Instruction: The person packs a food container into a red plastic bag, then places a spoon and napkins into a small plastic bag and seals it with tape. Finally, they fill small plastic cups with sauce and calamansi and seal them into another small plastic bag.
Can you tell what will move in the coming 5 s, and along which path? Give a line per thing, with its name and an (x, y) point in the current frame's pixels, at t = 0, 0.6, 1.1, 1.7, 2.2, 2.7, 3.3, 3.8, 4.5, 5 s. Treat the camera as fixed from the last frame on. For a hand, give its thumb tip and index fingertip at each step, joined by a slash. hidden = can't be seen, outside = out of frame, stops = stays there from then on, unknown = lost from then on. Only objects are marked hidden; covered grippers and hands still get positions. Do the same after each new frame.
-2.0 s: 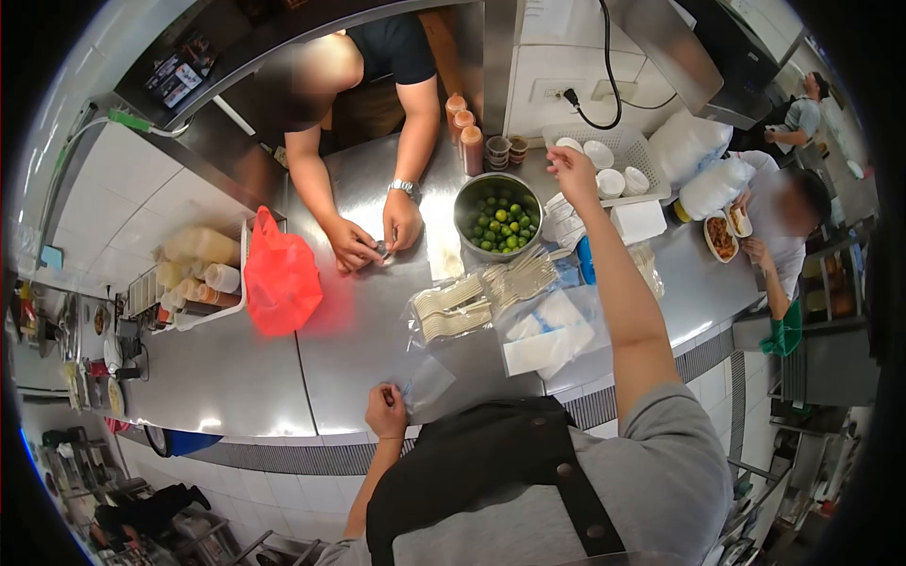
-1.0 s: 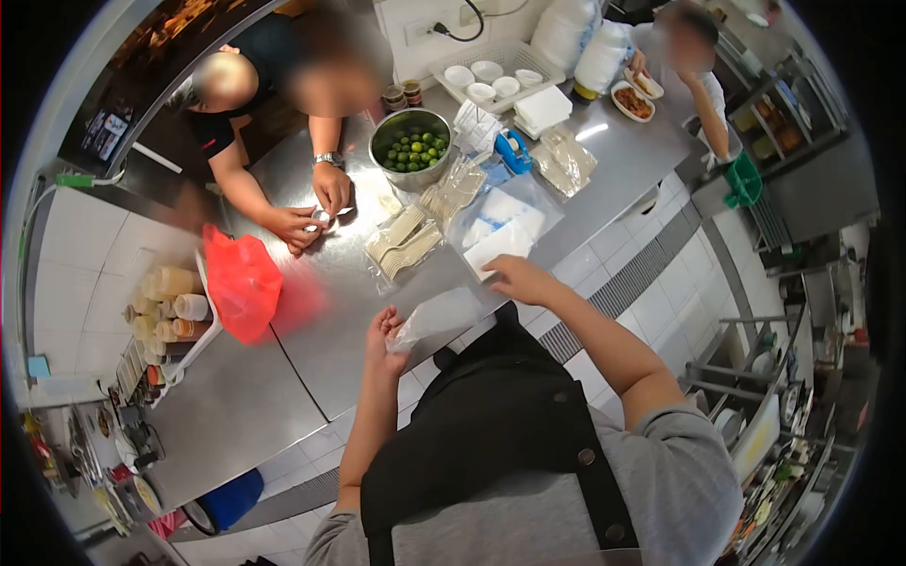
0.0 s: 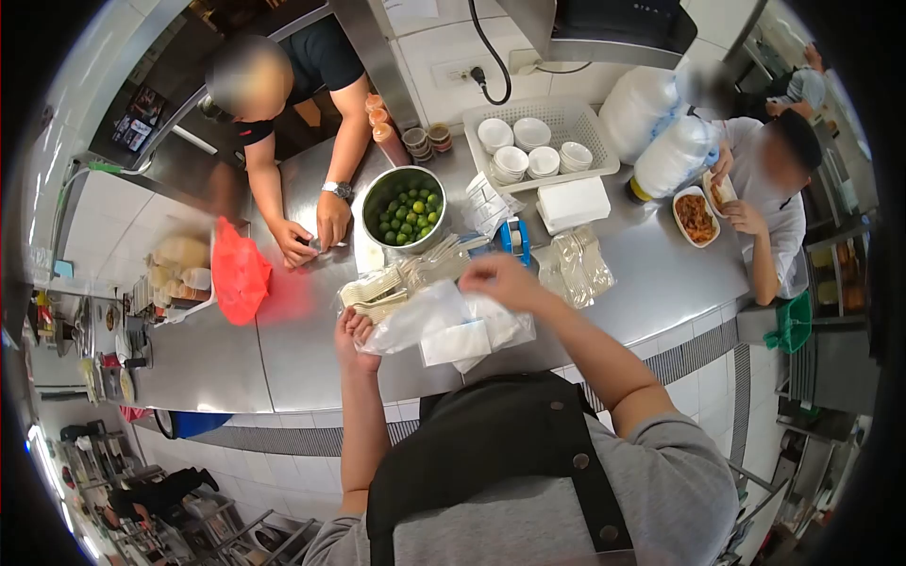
small clear plastic bag: (415, 318) (410, 342) (406, 336) (408, 334) (406, 334) (404, 336) (402, 338) (403, 339) (406, 338) (452, 326)
stack of lidded sauce cups: (440, 137) (437, 148) (434, 158) (429, 161) (414, 142) (393, 124) (392, 130) (344, 160) (302, 175) (323, 203)
stack of lidded sauce cups: (416, 143) (416, 143) (416, 143) (416, 143) (416, 143) (416, 143) (414, 153) (376, 172) (344, 191) (348, 193)
left hand: (345, 308)/(346, 316) (382, 347)/(379, 347) (382, 346)/(378, 346) (381, 345)/(377, 345) (381, 346)/(377, 347) (381, 346)/(376, 346) (381, 346)/(377, 347) (381, 347)/(377, 347) (382, 347)/(378, 348) (418, 331)/(419, 330)
right hand: (465, 289)/(466, 285) (432, 142)/(437, 129) (441, 171)/(441, 152) (425, 161)/(431, 165) (421, 144)/(431, 148) (399, 118)/(419, 122) (401, 122)/(411, 139) (360, 156)/(382, 184) (322, 164)/(350, 158) (501, 340)/(489, 312)

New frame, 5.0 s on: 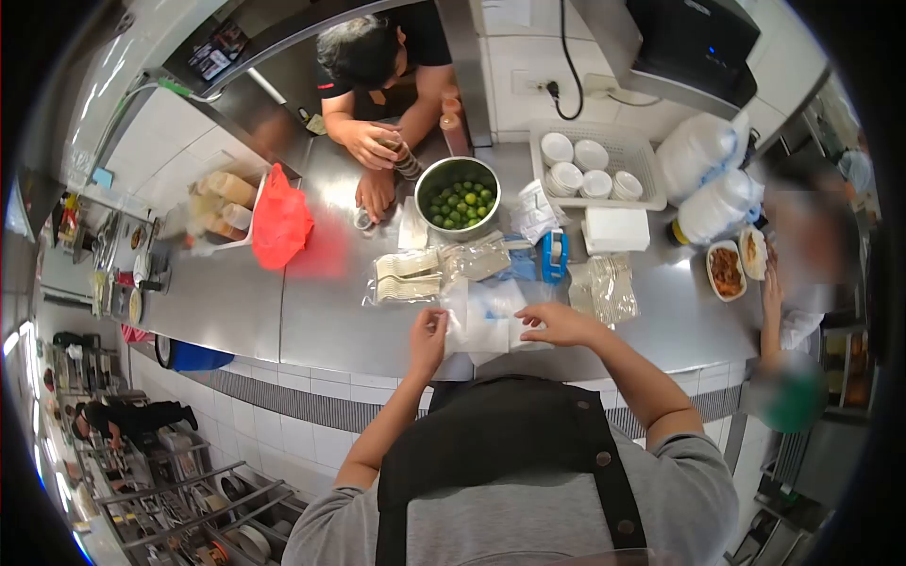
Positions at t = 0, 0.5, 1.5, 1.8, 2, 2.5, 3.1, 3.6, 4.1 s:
small clear plastic bag: (478, 317) (490, 284) (495, 287) (513, 321) (512, 323) (505, 314) (503, 304) (484, 304) (494, 305)
left hand: (445, 314)/(446, 314) (435, 264)/(446, 261) (452, 288)/(439, 274) (520, 297)/(512, 296) (512, 298)/(506, 297) (488, 314)/(477, 313) (487, 300)/(482, 287) (460, 306)/(457, 279) (488, 324)/(491, 299)
right hand: (522, 340)/(517, 312) (526, 296)/(521, 283) (534, 268)/(534, 266) (514, 284)/(517, 284) (510, 305)/(518, 303) (516, 322)/(530, 319) (523, 303)/(532, 294) (505, 315)/(513, 310) (516, 300)/(514, 281)

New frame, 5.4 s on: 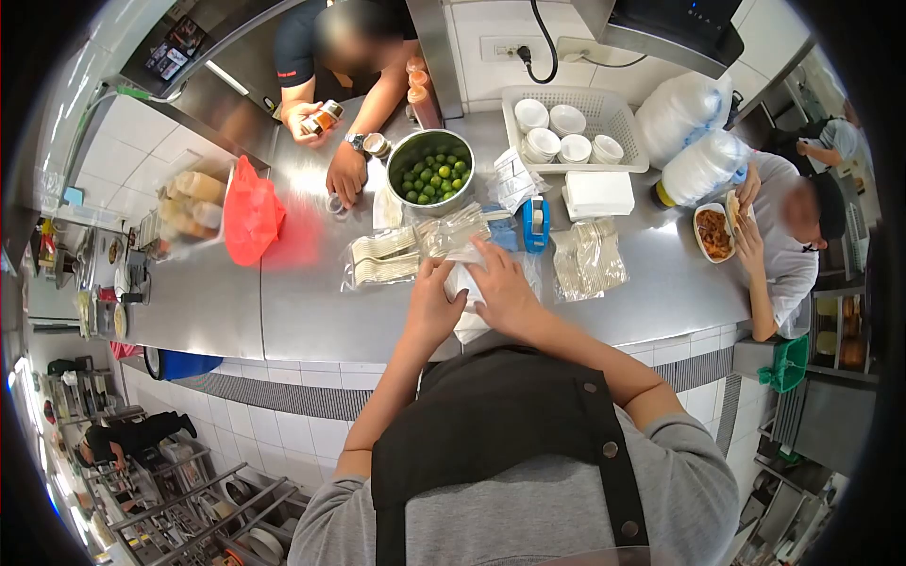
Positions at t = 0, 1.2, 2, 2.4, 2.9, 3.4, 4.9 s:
small clear plastic bag: (463, 276) (461, 282) (465, 290) (460, 279) (384, 273) (439, 334) (419, 346)
left hand: (456, 295)/(452, 262) (447, 307)/(450, 275) (453, 310)/(453, 280) (440, 304)/(442, 270) (365, 301)/(358, 270) (427, 304)/(425, 312) (382, 300)/(402, 314)
right hand: (480, 300)/(467, 265) (488, 292)/(473, 281) (493, 312)/(484, 307) (485, 282)/(474, 267) (524, 273)/(523, 262) (507, 215)/(504, 213) (440, 277)/(439, 269)

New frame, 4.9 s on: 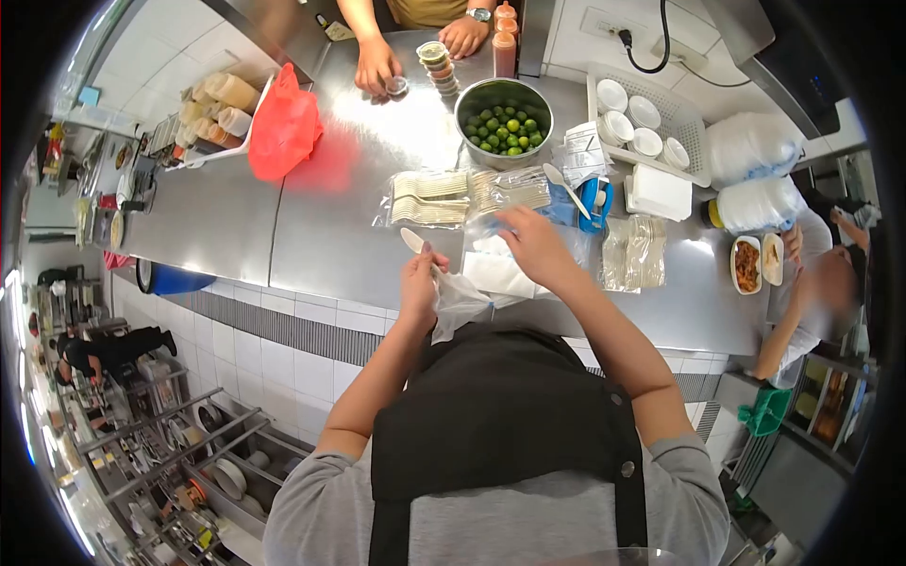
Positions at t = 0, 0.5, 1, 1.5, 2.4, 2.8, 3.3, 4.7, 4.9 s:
small clear plastic bag: (456, 303) (416, 301) (440, 284) (441, 265) (387, 171) (417, 129) (429, 129) (452, 127) (448, 121)
stack of lidded sauce cups: (436, 62) (436, 62) (436, 62) (436, 62) (436, 62) (439, 64) (441, 61) (541, 55) (552, 54)
stack of lidded sauce cups: (447, 88) (447, 88) (447, 88) (447, 88) (447, 88) (445, 88) (449, 78) (536, 70) (542, 68)
white plastic spoon: (423, 252) (389, 254) (437, 223) (431, 217) (349, 119) hidden hidden (475, 71) (443, 66)
white plastic fork: hidden (442, 200) (470, 223) (423, 184) (330, 114) hidden hidden (471, 66) (438, 61)
left hand: (427, 245)/(445, 264) (393, 247)/(410, 262) (439, 219)/(458, 234) (432, 199)/(452, 213) (373, 107)/(371, 125) (407, 61)/(421, 93) (419, 60)/(434, 95) (487, 75)/(502, 91) (460, 65)/(476, 77)
right hand: (501, 234)/(501, 225) (465, 206)/(466, 206) (492, 228)/(495, 225) (531, 216)/(540, 214) (464, 85)/(467, 58) (452, 83)/(454, 69) (432, 50)/(435, 61) (538, 41)/(530, 62) (551, 35)/(544, 59)

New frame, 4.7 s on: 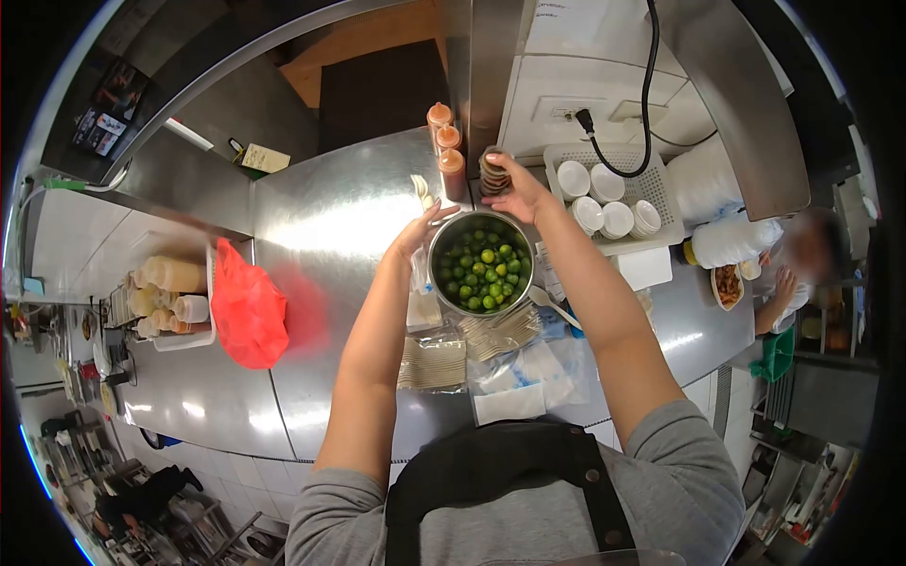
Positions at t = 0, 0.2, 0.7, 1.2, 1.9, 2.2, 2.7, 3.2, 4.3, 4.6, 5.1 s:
small clear plastic bag: (420, 272) (417, 273) (366, 326) (453, 442) (458, 430) (481, 411) (472, 386) (442, 401) (409, 325) stops
stack of lidded sauce cups: (494, 166) (503, 157) (510, 151) (511, 161) stops
white plastic spoon: (423, 197) (390, 209) (299, 273) (432, 381) (500, 388) (551, 377) (509, 369) (524, 352) (591, 397) (582, 415) (589, 425)
white plastic fork: (418, 192) (383, 205) (290, 275) (427, 385) (505, 384) (560, 367) (500, 358) (520, 356) (582, 387) (581, 401) (586, 421)
left hand: (439, 202)/(457, 209) (410, 206)/(428, 209) (332, 271)/(353, 256) (439, 405)/(455, 403) (501, 401)/(491, 387) (484, 429)/(483, 388) (443, 421)/(459, 402) (427, 425)/(435, 410) (574, 417)/(562, 393) (567, 418)/(561, 395) (551, 426)/(563, 401)
right hand: (490, 156)/(481, 170) (502, 142)/(493, 159) (509, 131)/(513, 151) (497, 389)/(493, 341) (503, 383)/(498, 390) (555, 367)/(540, 373) (497, 390)/(503, 370) (543, 368)/(528, 348) (570, 413)/(574, 407) (584, 420)/(565, 416) (599, 435)/(594, 423)

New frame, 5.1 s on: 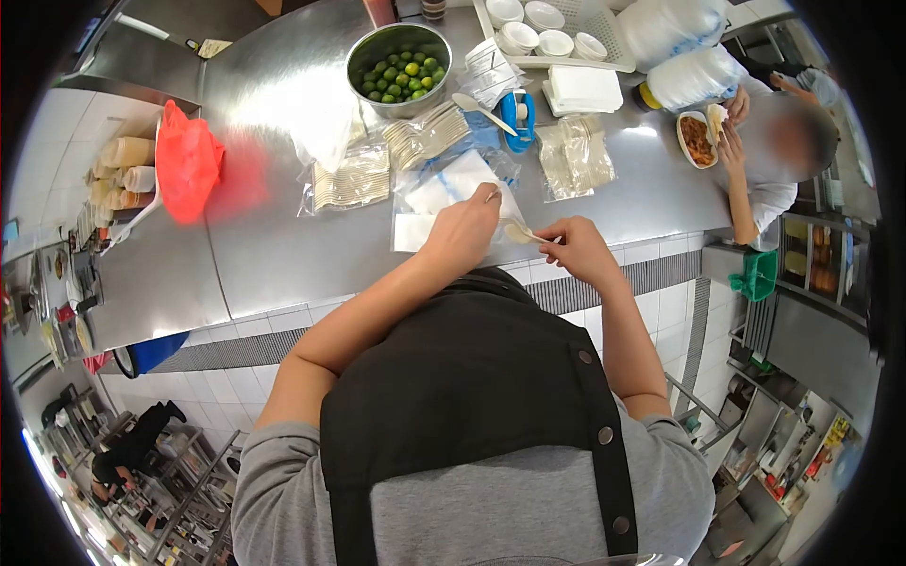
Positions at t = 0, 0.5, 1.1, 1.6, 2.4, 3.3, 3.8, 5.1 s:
white plastic spoon: (531, 236) (494, 230) (448, 223) (441, 221) (425, 219) (433, 211) (424, 217) (451, 221)
white plastic fork: (527, 231) (490, 226) (443, 222) (436, 220) (422, 217) (429, 209) (422, 215) (448, 218)
clear plastic bag with white napkin: (432, 231) (410, 222) (413, 221) (409, 219) (414, 214) (440, 198) (435, 211) (457, 214)
left hand: (479, 225)/(493, 197) (484, 234)/(486, 208) (495, 245)/(509, 211) (489, 248)/(501, 208) (491, 242)/(503, 205) (384, 175)/(376, 170) (393, 174)/(389, 177) (405, 219)/(406, 217)
right hand: (545, 248)/(538, 237) (508, 237)/(500, 230) (474, 238)/(461, 221) (453, 230)/(438, 223) (463, 227)/(453, 219) (533, 143)/(527, 158) (543, 247)/(545, 231) (537, 238)/(540, 233)

